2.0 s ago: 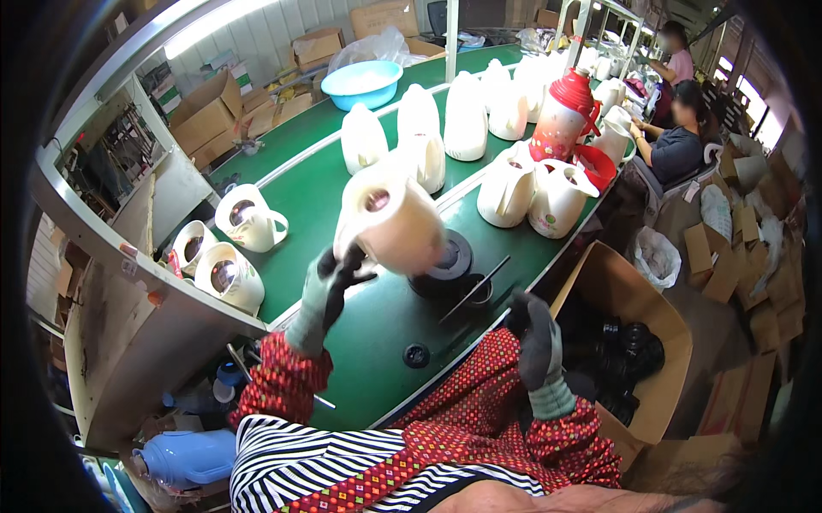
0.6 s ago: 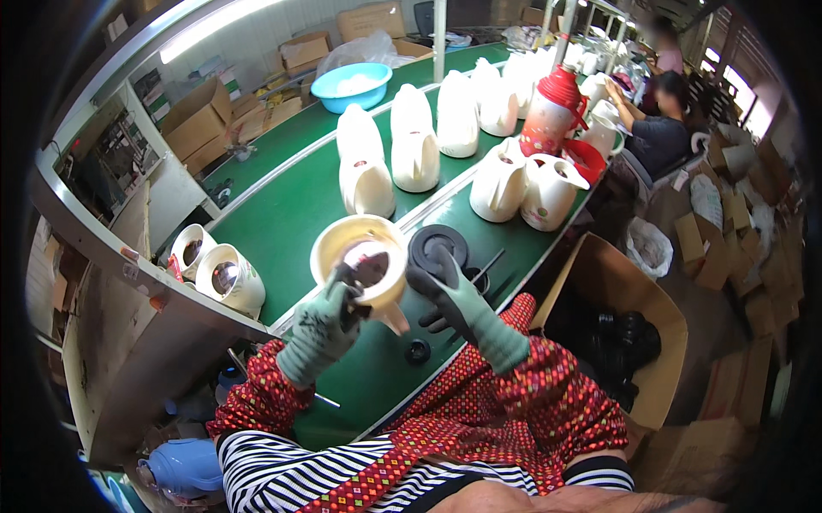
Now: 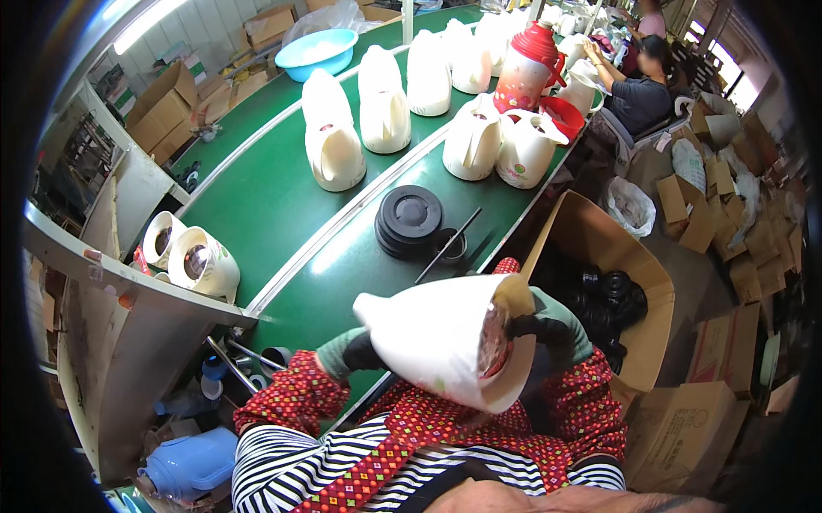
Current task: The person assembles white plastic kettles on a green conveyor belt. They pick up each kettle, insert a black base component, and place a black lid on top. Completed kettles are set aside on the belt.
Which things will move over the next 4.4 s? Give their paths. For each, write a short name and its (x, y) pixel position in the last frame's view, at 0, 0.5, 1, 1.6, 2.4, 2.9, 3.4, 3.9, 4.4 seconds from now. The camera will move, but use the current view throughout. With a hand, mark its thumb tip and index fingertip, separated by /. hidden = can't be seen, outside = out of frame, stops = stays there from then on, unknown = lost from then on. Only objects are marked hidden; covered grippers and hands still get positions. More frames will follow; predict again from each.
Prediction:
white plastic kettle: (443, 340) (372, 315) (370, 295) (443, 321) (505, 351) (517, 344) (501, 365) (509, 354) (508, 354)
round black kettle base: (410, 213) (408, 213) (414, 215) (517, 314) (573, 357) (581, 356) (572, 384) (583, 370) hidden
left hand: (405, 337)/(430, 322) (369, 306)/(387, 289) (366, 299)/(379, 281) (411, 308)/(421, 286) (449, 324)/(456, 302) (458, 309)/(464, 291) (463, 356)/(471, 338) (457, 338)/(461, 320) (482, 316)/(495, 277)
right hand: (511, 327)/(481, 292) (397, 248)/(409, 194) (405, 247)/(419, 191) (514, 328)/(517, 275) (559, 372)/(572, 299) (566, 354)/(578, 304) (527, 441)/(570, 348) (558, 381)/(575, 329) (505, 390)/(543, 326)

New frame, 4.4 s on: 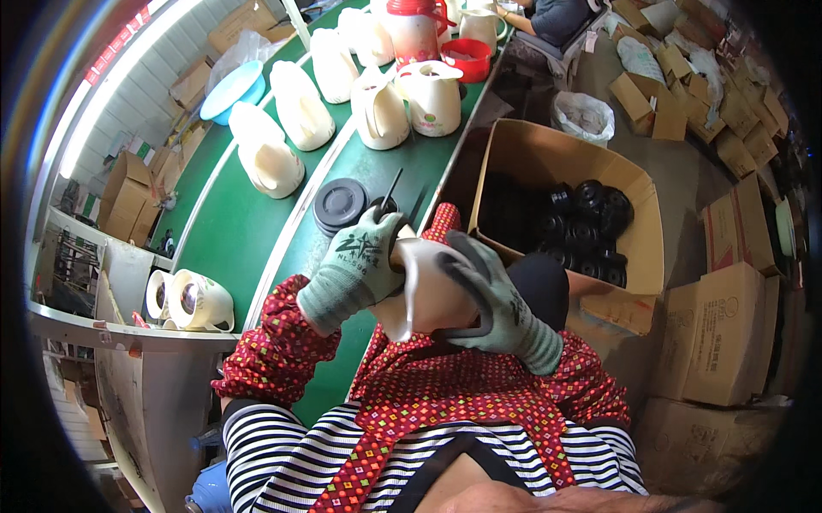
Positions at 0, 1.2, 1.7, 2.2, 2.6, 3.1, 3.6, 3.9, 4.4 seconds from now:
white plastic kettle: (421, 290) (473, 301) (459, 286) (453, 282) (469, 279) (476, 317) (478, 293) (478, 293) hidden
round black kettle base: hidden hidden hidden hidden hidden (479, 270) (487, 249) (487, 249) hidden
metal socket wrench with rod handle: (384, 208) (384, 208) (384, 208) (384, 208) (384, 208) (385, 214) (439, 201) (490, 209) (498, 213)
left hand: (402, 263)/(401, 224) (455, 336)/(472, 283) (434, 334)/(454, 284) (437, 325)/(453, 276) (462, 333)/(431, 246) (386, 251)/(369, 213) (410, 226)/(414, 208) (467, 208)/(483, 183) (570, 259)/(571, 258)
right hand: (447, 328)/(451, 251) (490, 335)/(476, 295) (470, 348)/(461, 306) (464, 338)/(462, 303) (518, 267)/(504, 256) (469, 281)/(483, 266) (485, 212)/(474, 177) (474, 213)/(473, 212) (467, 228)/(459, 235)

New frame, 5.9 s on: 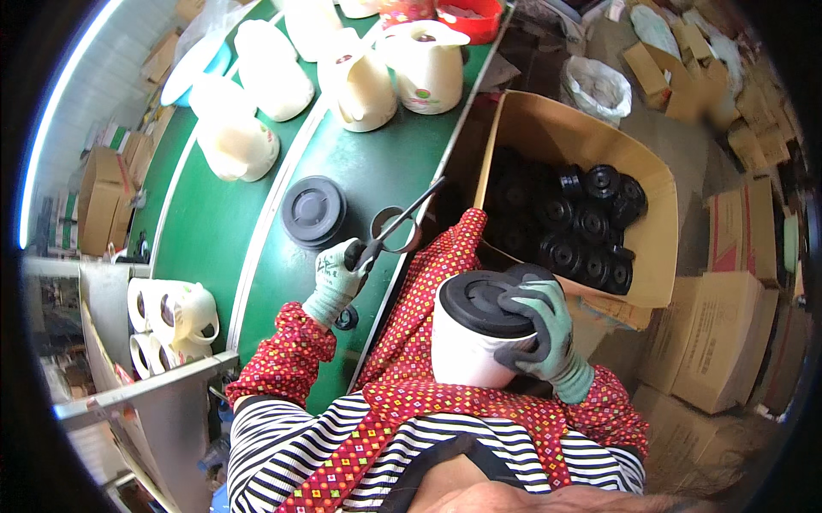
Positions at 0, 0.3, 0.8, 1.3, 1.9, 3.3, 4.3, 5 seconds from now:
white plastic kettle: (478, 339) (480, 310) (230, 240) (195, 170) (201, 156) stops
white plastic kettle: (181, 312) (181, 312) (181, 312) (181, 312) (179, 305) (283, 325) (341, 317) (376, 350)
round black kettle base: (488, 303) (533, 278) hidden hidden hidden hidden hidden hidden
round black kettle base: (313, 209) (313, 209) (313, 209) (313, 209) (313, 209) (311, 209) (394, 287) (459, 314)
metal socket wrench with rod handle: (396, 230) (370, 241) stops
left hand: (375, 253)/(366, 257) (370, 275)/(349, 243) (225, 288)/(237, 275) (199, 180)/(197, 189) (202, 304)/(187, 309) (268, 326)/(285, 293) (320, 304)/(340, 283) (339, 339)/(341, 307)
right hand: (492, 359)/(505, 302) (529, 289)/(537, 264) (400, 245)/(392, 230) (402, 297)/(391, 273) (397, 291)/(386, 270) (319, 246)/(312, 194) (397, 321)/(393, 234) (454, 305)/(444, 245)

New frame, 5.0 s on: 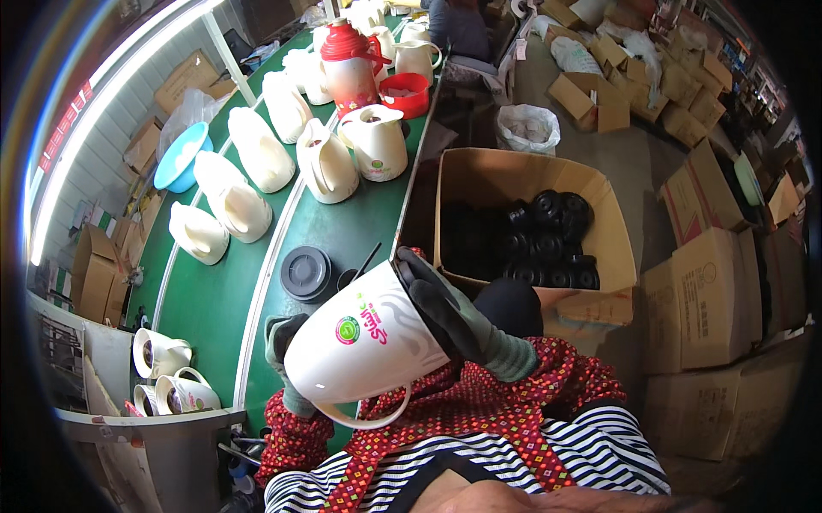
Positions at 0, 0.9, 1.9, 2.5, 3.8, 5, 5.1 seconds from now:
white plastic kettle: (366, 341) (375, 402) (388, 349) (386, 340) (391, 348) (383, 344) (367, 341)
round black kettle base: (426, 305) (477, 386) (437, 317) (452, 301) (447, 316) (463, 331) (442, 324)
left hand: (336, 353)/(335, 328) (355, 375)/(355, 350) (374, 367)/(372, 338) (374, 359)/(372, 330) (393, 350)/(391, 316) (341, 337)/(335, 309) (344, 325)/(348, 313)
right hand: (418, 292)/(404, 257) (466, 416)/(482, 329) (439, 355)/(436, 272) (464, 338)/(455, 249) (439, 367)/(431, 285) (448, 305)/(421, 294) (451, 333)/(425, 286)

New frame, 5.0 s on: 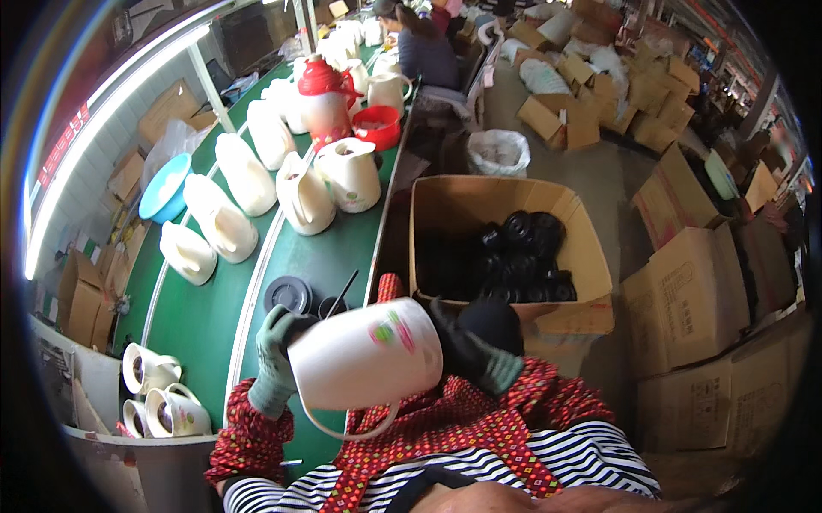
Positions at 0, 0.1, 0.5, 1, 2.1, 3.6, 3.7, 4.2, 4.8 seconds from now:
white plastic kettle: (366, 355) (351, 353) (353, 360) (373, 351) (396, 358) (449, 345) stops
round black kettle base: (441, 341) (418, 332) (405, 334) (427, 340) hidden (440, 311) stops
metal socket wrench with rod handle: (334, 308) (334, 308) (334, 308) (334, 308) (334, 308) (436, 290) (436, 294) (433, 306) (441, 291)
left hand: (326, 349)/(320, 323) (329, 338)/(332, 328) (330, 346)/(351, 324) (342, 339)/(331, 317) (401, 405)/(415, 376) (425, 291)/(424, 261) (419, 297)/(419, 263) (416, 299)/(416, 279) (431, 273)/(436, 266)
right hand: (425, 318)/(400, 311) (428, 340)/(403, 300) (409, 374)/(383, 315) (432, 327)/(416, 300) (434, 276)/(421, 271) (437, 282)/(432, 279) (439, 281)/(434, 279) (446, 302)/(436, 283) (461, 295)/(457, 257)

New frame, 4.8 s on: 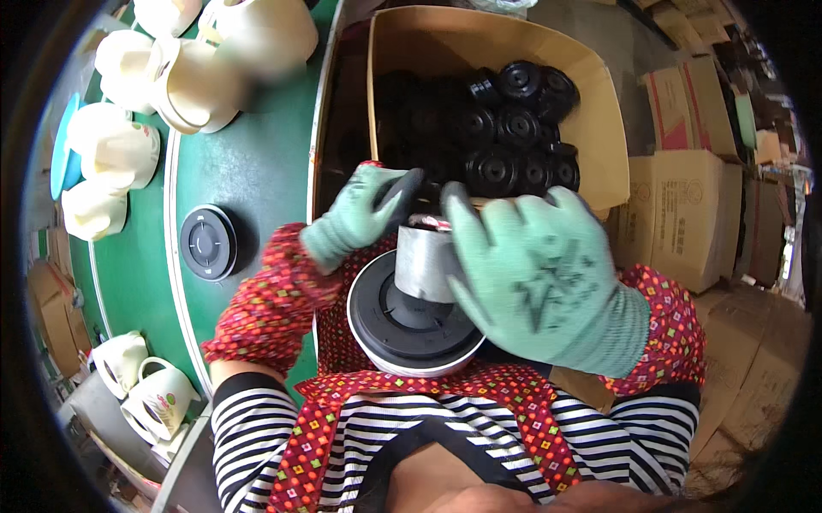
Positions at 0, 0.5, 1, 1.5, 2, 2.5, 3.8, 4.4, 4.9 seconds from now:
white plastic kettle: (416, 333) (416, 333) (416, 333) (416, 333) (416, 333) (402, 333) (127, 221) stops
white plastic kettle: (119, 362) (119, 362) (119, 362) (119, 362) (119, 362) (119, 362) (119, 362) (114, 339) (154, 389)
round black kettle base: (415, 310) (415, 310) (415, 310) (415, 310) (415, 310) (387, 306) hidden hidden hidden
metal socket wrench with rod handle: (428, 258) (406, 283) (427, 305) (392, 288) (360, 302) (293, 222) (256, 264) (256, 264) hidden
left hand: (404, 190)/(413, 174) (382, 370)/(400, 291) (453, 398)/(430, 304) (412, 334)/(383, 237) (319, 297)/(321, 248) (270, 251)/(268, 255) (140, 234)/(132, 247) (117, 323)/(110, 330) (206, 382)/(182, 374)
right hand: (464, 274)/(460, 197) (396, 240)/(375, 228) (388, 259)/(368, 243) (335, 249)/(316, 243) (368, 287)/(365, 251) (418, 355)/(396, 296) (315, 244)/(304, 242) (289, 281)/(282, 272) (152, 328)/(184, 303)

